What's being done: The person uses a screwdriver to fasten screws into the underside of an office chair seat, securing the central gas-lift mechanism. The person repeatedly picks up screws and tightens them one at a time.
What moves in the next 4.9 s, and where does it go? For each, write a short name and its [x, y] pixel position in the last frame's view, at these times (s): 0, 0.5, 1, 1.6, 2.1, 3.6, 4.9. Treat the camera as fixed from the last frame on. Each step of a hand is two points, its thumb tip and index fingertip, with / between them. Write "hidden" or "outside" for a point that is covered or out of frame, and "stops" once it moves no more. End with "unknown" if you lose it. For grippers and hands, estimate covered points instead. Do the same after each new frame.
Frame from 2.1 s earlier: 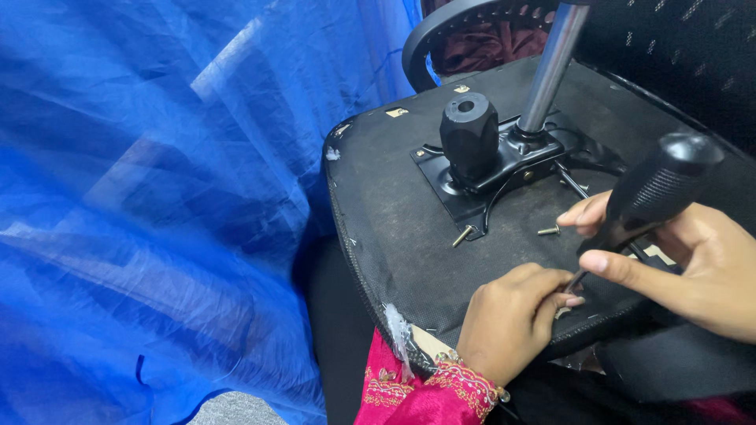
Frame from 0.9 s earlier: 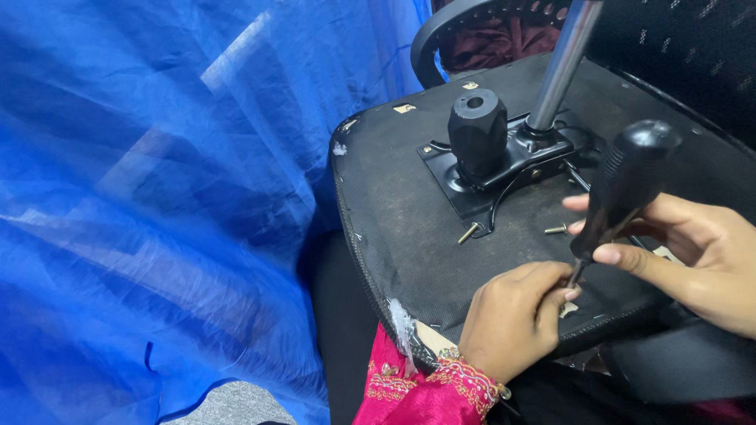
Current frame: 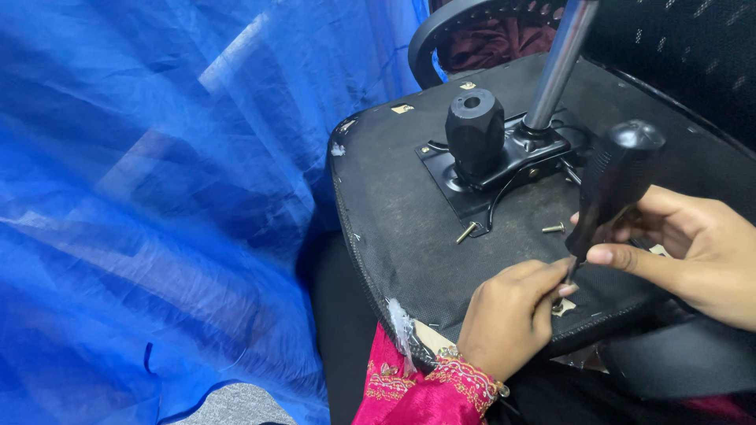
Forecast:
black-handled screwdriver: [608, 195] [617, 197] [621, 196] [629, 192] [631, 191] [607, 182] [614, 185]
left hand: [560, 289]/[575, 262] [572, 289]/[574, 276] [570, 290]/[573, 275] [567, 285]/[569, 272] [587, 271]/[575, 254] [578, 259]/[571, 251] [577, 270]/[577, 254]
right hand: [599, 257]/[585, 216] [591, 263]/[577, 217] [591, 269]/[583, 226] [605, 256]/[575, 207] [605, 256]/[593, 218] [593, 256]/[579, 207] [610, 238]/[585, 197]

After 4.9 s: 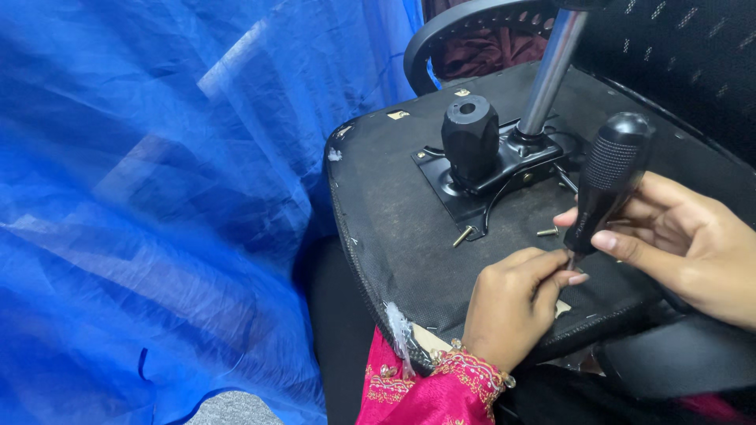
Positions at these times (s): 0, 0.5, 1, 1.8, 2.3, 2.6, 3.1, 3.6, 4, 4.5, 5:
black-handled screwdriver: [605, 189] [621, 187] [614, 191] [609, 192] [596, 194] [608, 196] [606, 198] [600, 193] [606, 190] [602, 192] [595, 199]
left hand: [570, 272]/[570, 256] [588, 270]/[574, 259] [576, 267]/[577, 263] [592, 270]/[571, 262] [579, 268]/[566, 267] [572, 269]/[568, 269] [562, 276]/[572, 281] [589, 280]/[565, 266] [579, 269]/[571, 261] [567, 277]/[575, 264] [571, 282]/[571, 271]
right hand: [603, 240]/[578, 200] [591, 253]/[595, 218] [602, 248]/[577, 211] [593, 246]/[582, 210] [599, 245]/[573, 216] [596, 256]/[573, 224] [588, 263]/[578, 228] [597, 245]/[576, 209] [584, 250]/[579, 212] [579, 254]/[586, 215] [584, 262]/[563, 224]

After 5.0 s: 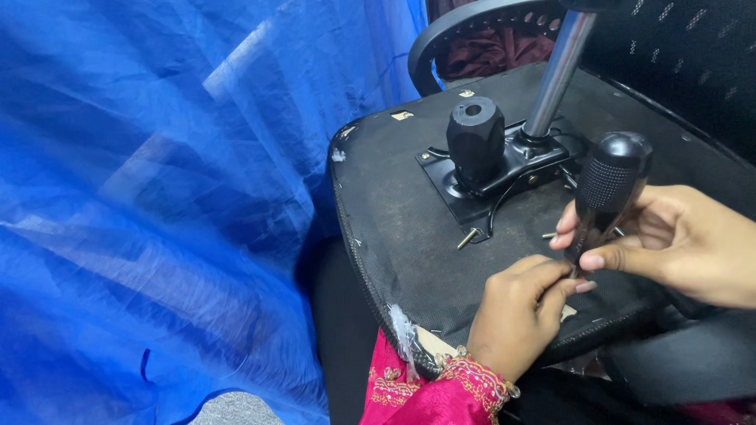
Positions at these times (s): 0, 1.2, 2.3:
black-handled screwdriver: [604, 198] [607, 195] [611, 212]
right hand: [591, 263]/[570, 224] [599, 157]/[575, 177] [598, 176]/[591, 215]

